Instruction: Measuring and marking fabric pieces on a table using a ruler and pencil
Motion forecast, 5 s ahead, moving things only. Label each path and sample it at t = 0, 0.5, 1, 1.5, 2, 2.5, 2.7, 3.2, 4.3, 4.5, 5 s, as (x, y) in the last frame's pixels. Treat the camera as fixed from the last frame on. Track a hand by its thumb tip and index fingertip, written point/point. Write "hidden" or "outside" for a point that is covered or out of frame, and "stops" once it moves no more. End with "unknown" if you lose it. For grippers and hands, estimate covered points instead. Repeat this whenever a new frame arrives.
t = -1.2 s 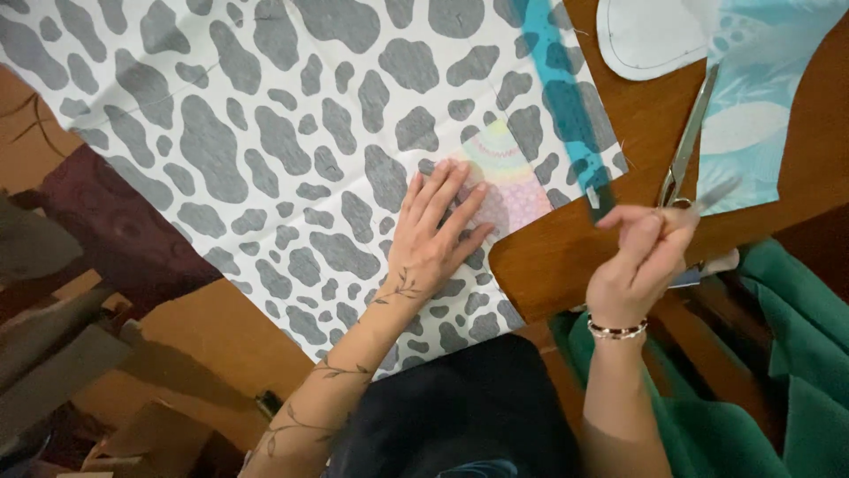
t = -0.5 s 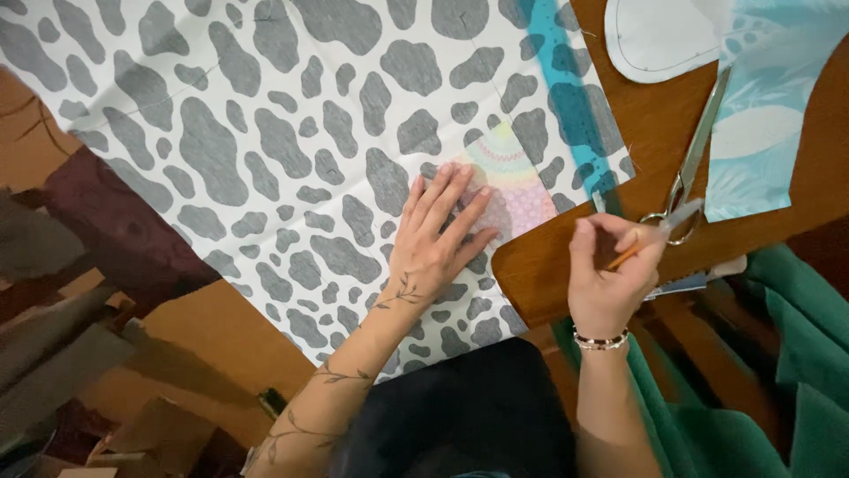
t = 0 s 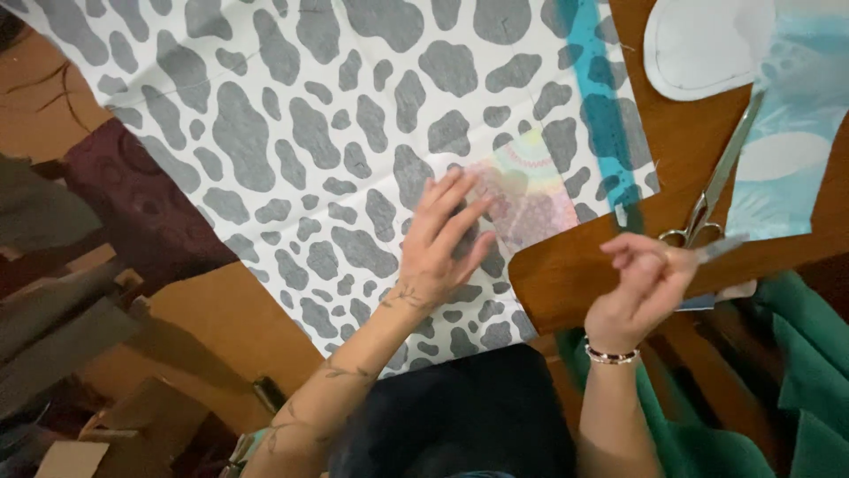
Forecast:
orange pen with clear cap: (690, 259) (683, 280) (706, 287) (702, 298) (691, 289) (698, 219) (654, 192) (671, 173) (664, 302) (665, 295) (667, 292)
translucent blue ruler: (601, 114) (601, 114) (601, 114) (601, 114) (601, 114) (601, 114) (597, 119) (600, 114) (559, 227) stops
left hand: (494, 229)/(491, 199) (471, 237)/(470, 229) (464, 233)/(469, 230) (465, 232)/(473, 230) (494, 256)/(497, 232) (501, 237)/(509, 222) (527, 246)/(528, 209) (473, 227)/(480, 207) (546, 228)/(531, 182) stops
right hand: (655, 255)/(642, 261) (648, 254)/(669, 263) (643, 247)/(659, 245) (649, 250)/(663, 251) (644, 245)/(653, 244) (631, 199)/(646, 240) (597, 198)/(639, 210) (602, 197)/(644, 218) (590, 315)/(637, 341) (588, 311)/(636, 338) (589, 307)/(637, 336)

